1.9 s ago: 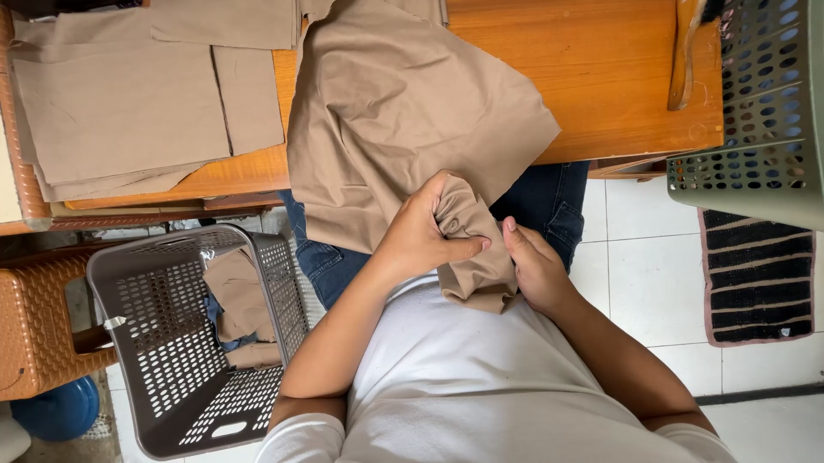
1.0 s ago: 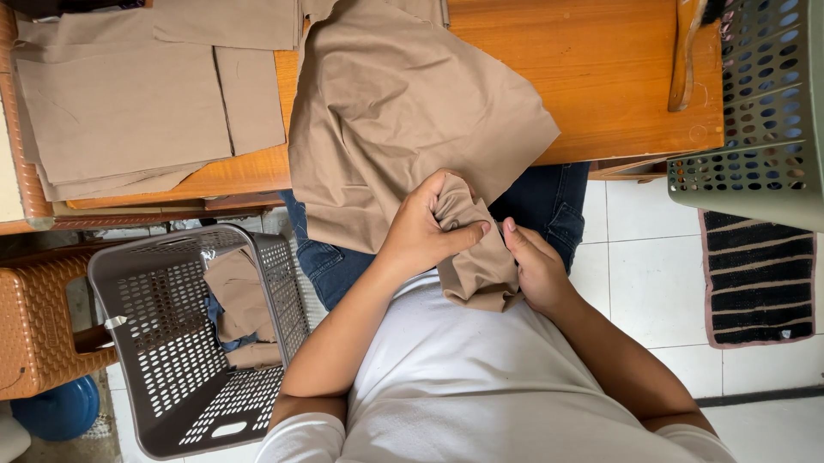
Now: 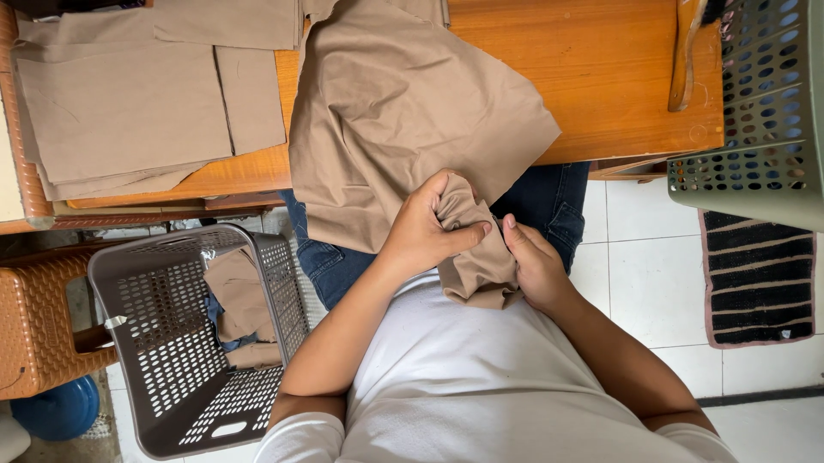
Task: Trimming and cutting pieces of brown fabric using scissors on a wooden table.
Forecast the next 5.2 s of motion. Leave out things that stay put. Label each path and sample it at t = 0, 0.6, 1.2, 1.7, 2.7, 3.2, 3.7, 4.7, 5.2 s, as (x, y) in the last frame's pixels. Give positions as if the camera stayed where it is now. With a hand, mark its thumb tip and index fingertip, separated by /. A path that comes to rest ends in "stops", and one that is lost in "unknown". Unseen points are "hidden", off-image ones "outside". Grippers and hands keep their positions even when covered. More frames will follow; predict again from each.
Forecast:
right hand: (517, 226)/(490, 246) (519, 224)/(489, 243) (515, 226)/(484, 244) (515, 220)/(486, 243) (524, 225)/(499, 257) (533, 235)/(513, 267) (524, 229)/(509, 268) (520, 230)/(508, 272) (516, 229)/(507, 271)

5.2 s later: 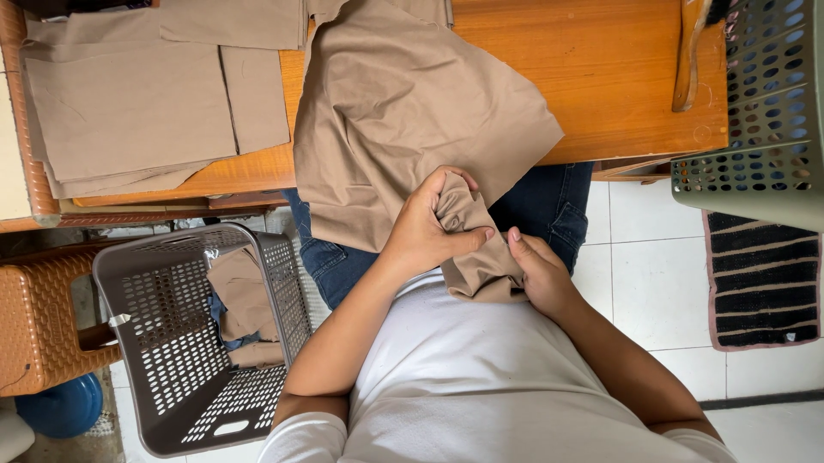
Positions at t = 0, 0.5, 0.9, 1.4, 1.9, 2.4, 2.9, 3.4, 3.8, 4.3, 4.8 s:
right hand: (519, 228)/(509, 270) (522, 226)/(508, 269) (521, 224)/(508, 264) (521, 225)/(505, 261) (522, 223)/(504, 255) (520, 223)/(500, 258) (522, 223)/(497, 254) stops

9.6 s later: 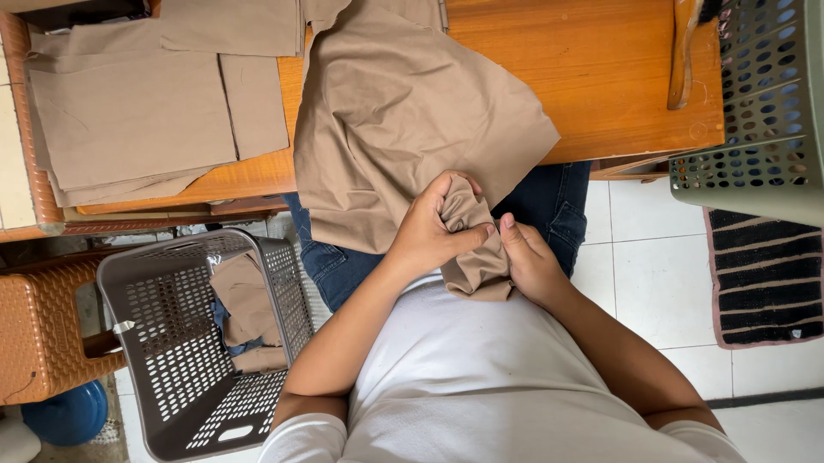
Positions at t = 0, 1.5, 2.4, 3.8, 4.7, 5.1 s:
large brown fabric piece: (418, 143) (412, 151) (405, 148) (441, 173) (445, 187) (447, 185)
small black thread snips: hidden (530, 245) (546, 243) (572, 291) (504, 296) (503, 297)
left hand: (488, 229)/(478, 190) (464, 214)/(462, 214) (422, 224)/(420, 217) (501, 293)/(489, 273) (497, 305)/(481, 295) (501, 301)/(477, 301)
right hand: (520, 220)/(500, 253) (498, 250)/(498, 247) (525, 259)/(525, 256) (533, 285)/(532, 293) (526, 287)/(501, 297) (519, 289)/(505, 302)

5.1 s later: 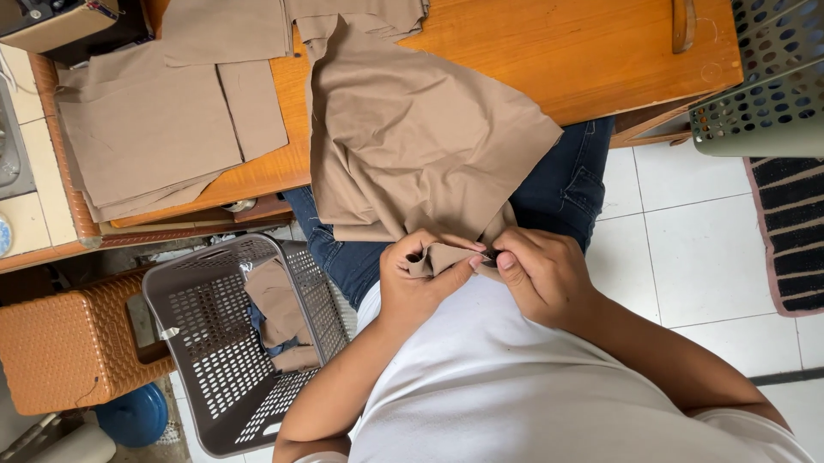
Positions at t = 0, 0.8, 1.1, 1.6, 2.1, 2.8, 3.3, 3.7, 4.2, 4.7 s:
small black thread snips: (492, 256) (488, 252) (488, 250) (486, 246) (485, 245) (483, 241) (481, 241) (484, 244) stops
left hand: (488, 259)/(464, 261) (484, 257)/(469, 253) (483, 254)/(468, 249) (483, 248)/(466, 247) (480, 250)/(461, 247) (479, 248)/(460, 244) (475, 250)/(456, 246) (480, 251)/(458, 250) stops
right hand: (505, 245)/(497, 262) (504, 241)/(501, 264) (503, 239)/(499, 265) stops

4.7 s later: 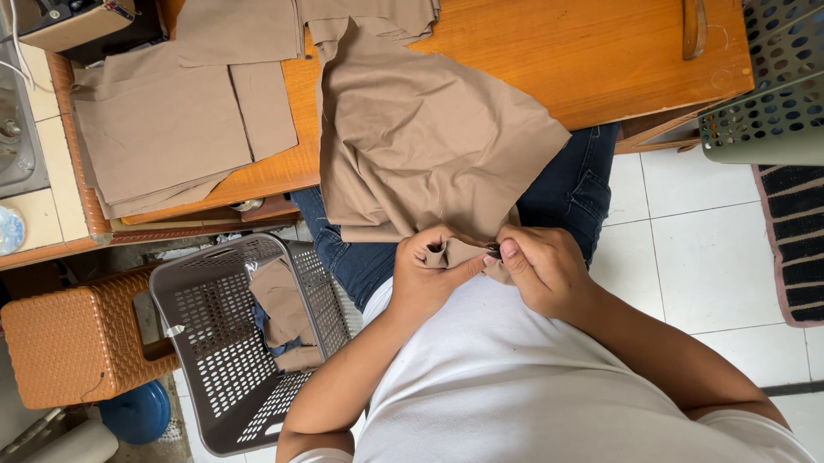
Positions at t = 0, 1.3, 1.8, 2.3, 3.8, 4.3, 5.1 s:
left hand: (489, 259)/(470, 254) (495, 255)/(477, 249) (490, 252)/(486, 243) (491, 254)/(484, 242) stops
right hand: (510, 235)/(504, 268) (515, 235)/(491, 242) (514, 226)/(504, 263) (510, 232)/(493, 254) (510, 226)/(504, 260) stops

